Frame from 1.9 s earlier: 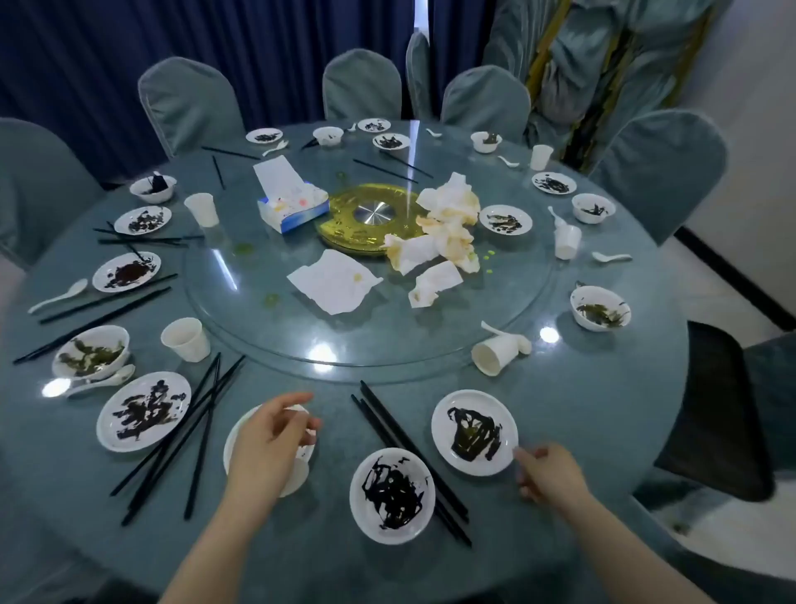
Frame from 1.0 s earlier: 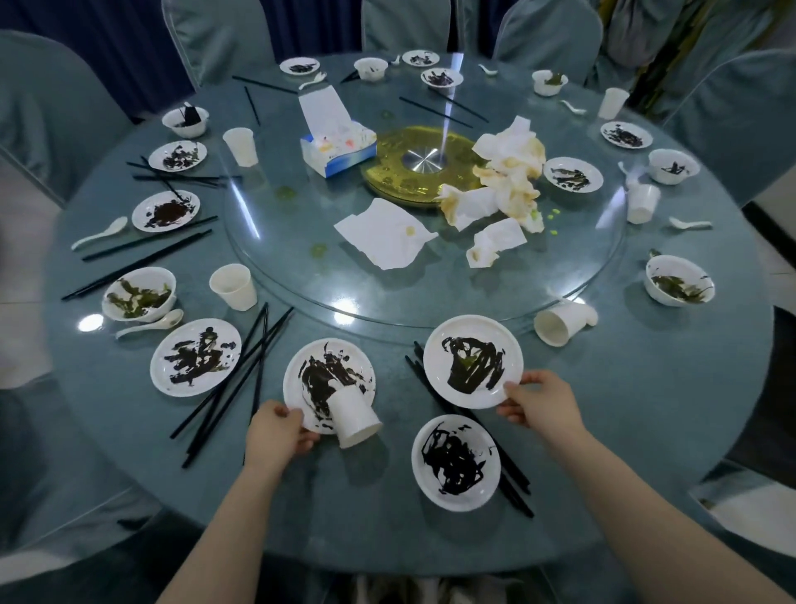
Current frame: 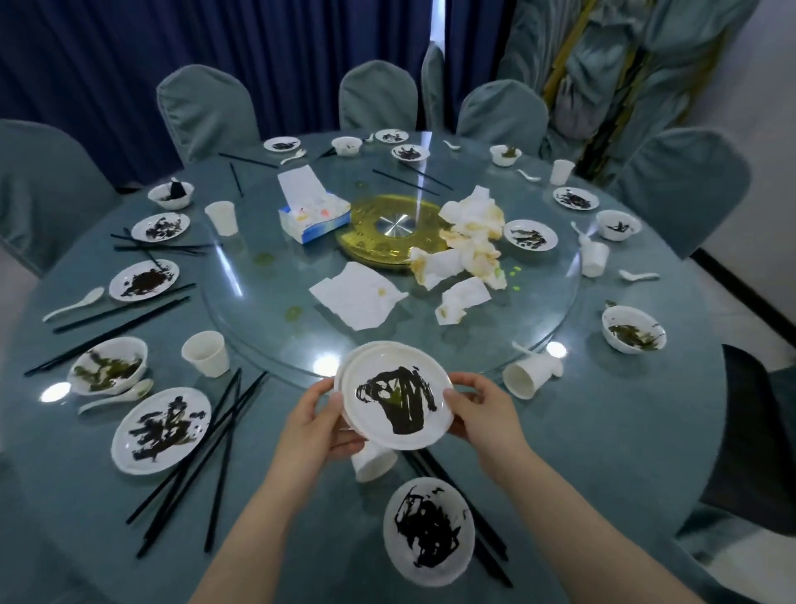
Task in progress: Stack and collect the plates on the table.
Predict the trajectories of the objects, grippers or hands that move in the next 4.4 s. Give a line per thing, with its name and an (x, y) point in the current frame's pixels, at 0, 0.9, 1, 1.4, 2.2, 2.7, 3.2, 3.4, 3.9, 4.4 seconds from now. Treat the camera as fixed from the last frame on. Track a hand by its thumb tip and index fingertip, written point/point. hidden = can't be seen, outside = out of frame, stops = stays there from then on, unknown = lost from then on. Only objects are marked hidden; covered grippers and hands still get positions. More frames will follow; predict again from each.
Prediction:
white plate with dark sauce: (397, 396) (466, 331) (429, 334) (208, 443) outside outside outside outside hidden hidden
white plate with sauce blotches: (162, 430) (162, 430) (162, 430) (162, 430) (169, 426) (150, 457) outside outside outside outside
left hand: (342, 391)/(345, 380) (443, 338)/(435, 320) (404, 345)/(398, 328) (149, 494)/(136, 469) outside outside outside unknown
right hand: (445, 391)/(444, 380) (530, 337)/(523, 336) (496, 338)/(489, 334) (344, 414)/(332, 414) (185, 435)/(196, 445) (173, 456)/(176, 459) outside outside outside outside

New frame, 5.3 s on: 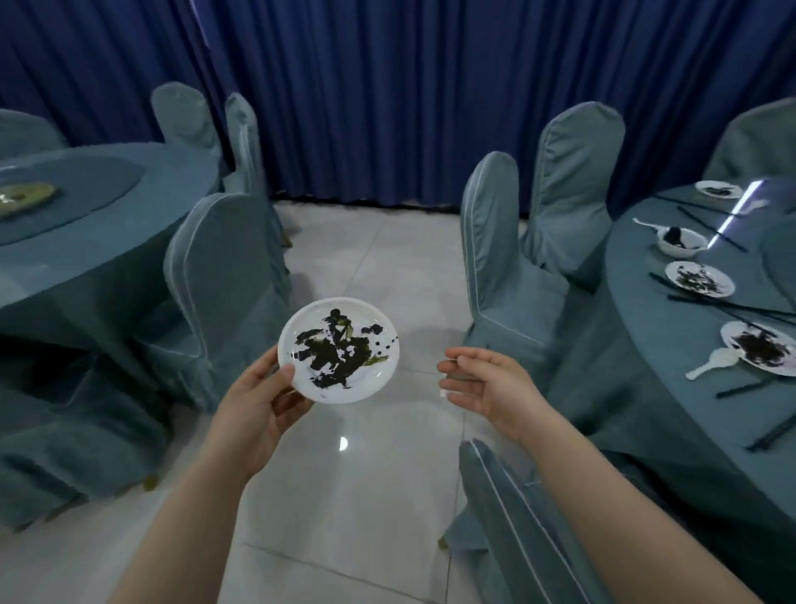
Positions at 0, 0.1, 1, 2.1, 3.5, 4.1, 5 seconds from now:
white plate with sauce blotches: (338, 350) (362, 309) (539, 203) (740, 222) hidden hidden hidden
white plate with brown sauce: (760, 346) (760, 346) (760, 346) outside (684, 229) (662, 223) (668, 229)
left hand: (291, 368)/(297, 345) (318, 324)/(327, 305) (519, 216)/(530, 210) (699, 237)/(714, 232) (665, 215)/(676, 208) (645, 210)/(657, 201) (649, 215)/(662, 207)
right hand: (456, 361)/(446, 354) (471, 336)/(463, 330) (626, 311)/(629, 305) outside (706, 273)/(708, 270) (709, 298)/(708, 304) (715, 292)/(707, 287)

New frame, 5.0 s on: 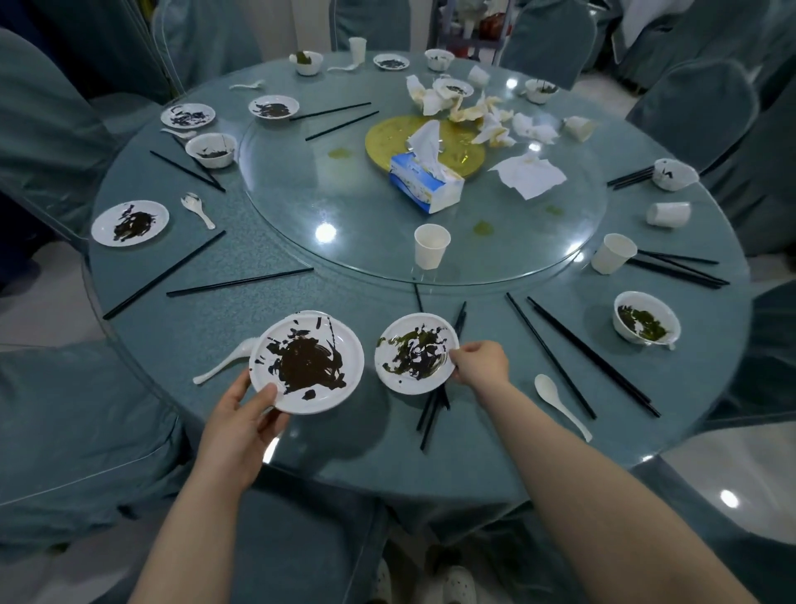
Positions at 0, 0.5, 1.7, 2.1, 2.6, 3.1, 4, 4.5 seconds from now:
white plate with brown sauce: (307, 362) (381, 410) hidden hidden hidden hidden hidden hidden
white plate with green and dark sauce: (417, 354) (478, 349) hidden hidden hidden outside outside outside
left hand: (277, 388)/(270, 363) (340, 432)/(323, 397) unknown
right hand: (455, 358)/(452, 365) (526, 364)/(529, 363) unknown

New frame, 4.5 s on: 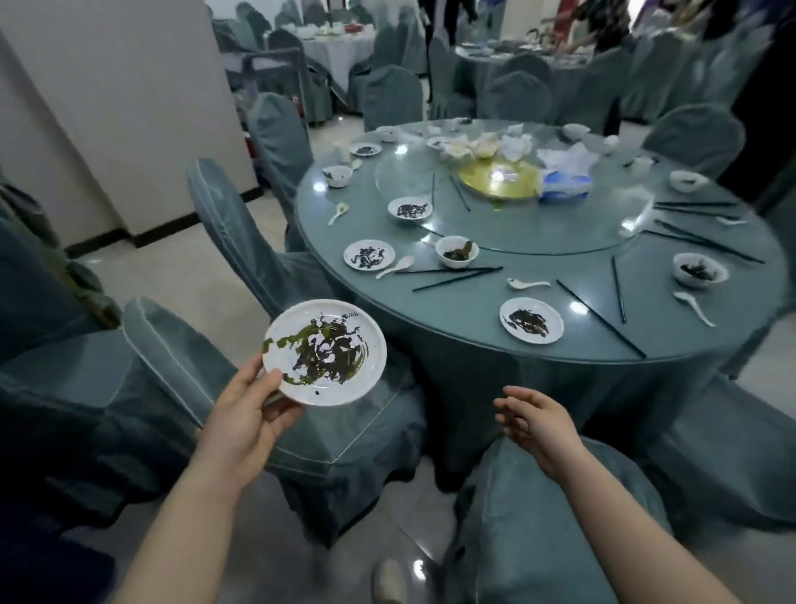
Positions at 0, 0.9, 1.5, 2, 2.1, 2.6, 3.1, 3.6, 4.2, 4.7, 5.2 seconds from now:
white plate with green and dark sauce: (325, 352) (325, 269) (272, 250) (289, 244) (293, 240) (325, 201) (338, 186) (306, 181) (195, 256) hidden hidden
white plate with brown smear: (531, 320) (495, 309) (386, 263) (372, 268) (372, 269) (408, 212) (407, 210) (364, 183) (204, 224) (81, 269) (89, 206)
left hand: (278, 373)/(281, 350) (300, 273)/(302, 265) (247, 260)/(249, 249) (267, 253)/(267, 243) (272, 248)/(271, 238) (305, 207)/(305, 197) (319, 192)/(319, 181) (286, 189)/(282, 178) (159, 239)/(151, 222) (26, 285)/(18, 269) (42, 220)/(35, 201)
right hand: (506, 401)/(504, 393) (503, 332)/(506, 330) (407, 265)/(410, 264) (389, 251)/(394, 249) (388, 252)/(393, 252) (426, 215)/(425, 219) (416, 214)/(417, 218) (380, 184)/(386, 183) (232, 212)/(240, 214) (114, 255)/(110, 240) (115, 183)/(111, 183)

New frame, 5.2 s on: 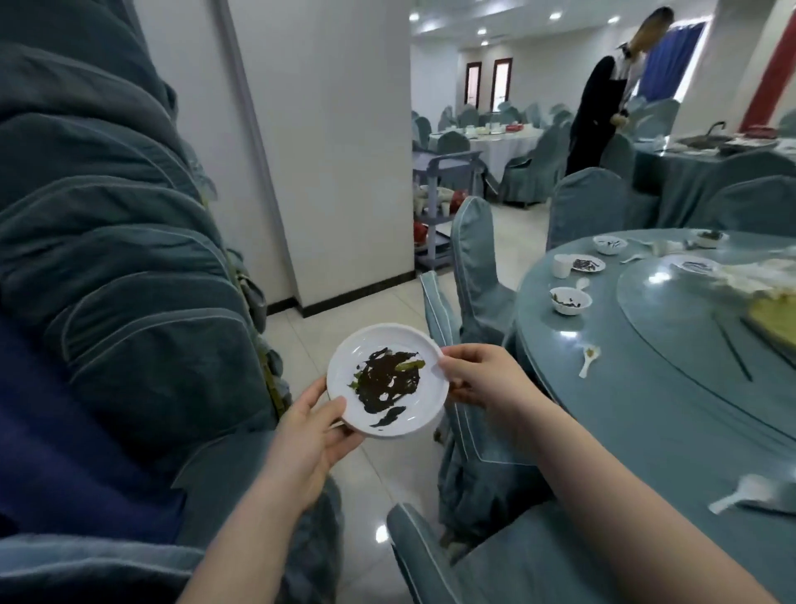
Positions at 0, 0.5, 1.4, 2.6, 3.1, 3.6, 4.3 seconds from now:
white plate with brown smear: (388, 380) (522, 301) (576, 262) (471, 192) (465, 174) (506, 177) (581, 202)
left hand: (345, 405)/(339, 375) (483, 304)/(488, 287) (543, 258)/(557, 245) (453, 194)/(460, 190) (451, 174)/(458, 170) (494, 175)/(501, 171) (568, 200)/(576, 195)
right hand: (436, 363)/(429, 360) (568, 303)/(564, 299) (611, 272)/(613, 266) (513, 211)/(512, 208) (504, 213)/(504, 210) (565, 234)/(571, 233) (611, 262)/(612, 259)

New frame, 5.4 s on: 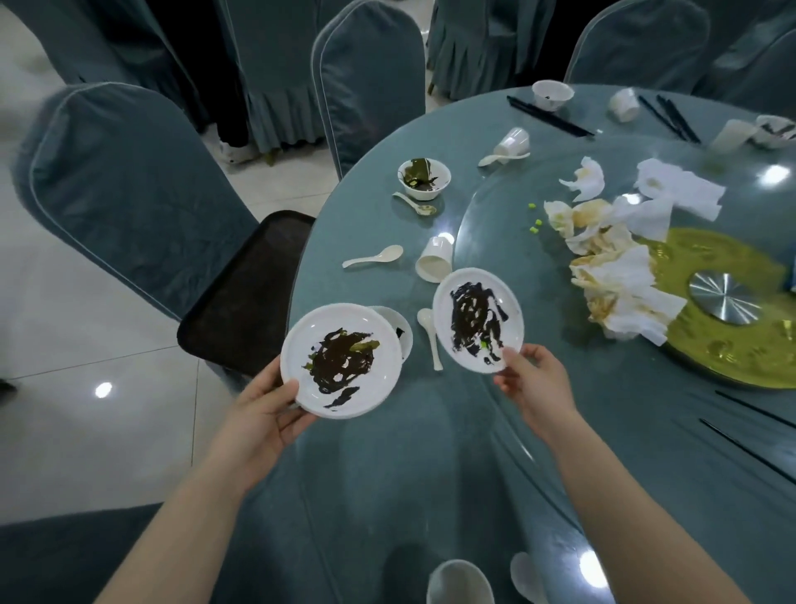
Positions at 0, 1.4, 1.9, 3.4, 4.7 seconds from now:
white plate with black streaks: (478, 320) (406, 458) stops
white bowl with dark sauce: (397, 330) (369, 338) (313, 428) outside hidden
left hand: (302, 385)/(303, 352) (245, 444)/(258, 431) (229, 479)/(241, 447) outside unknown
right hand: (503, 350)/(512, 355) (399, 346)/(395, 352) (356, 432)/(351, 430) outside unknown

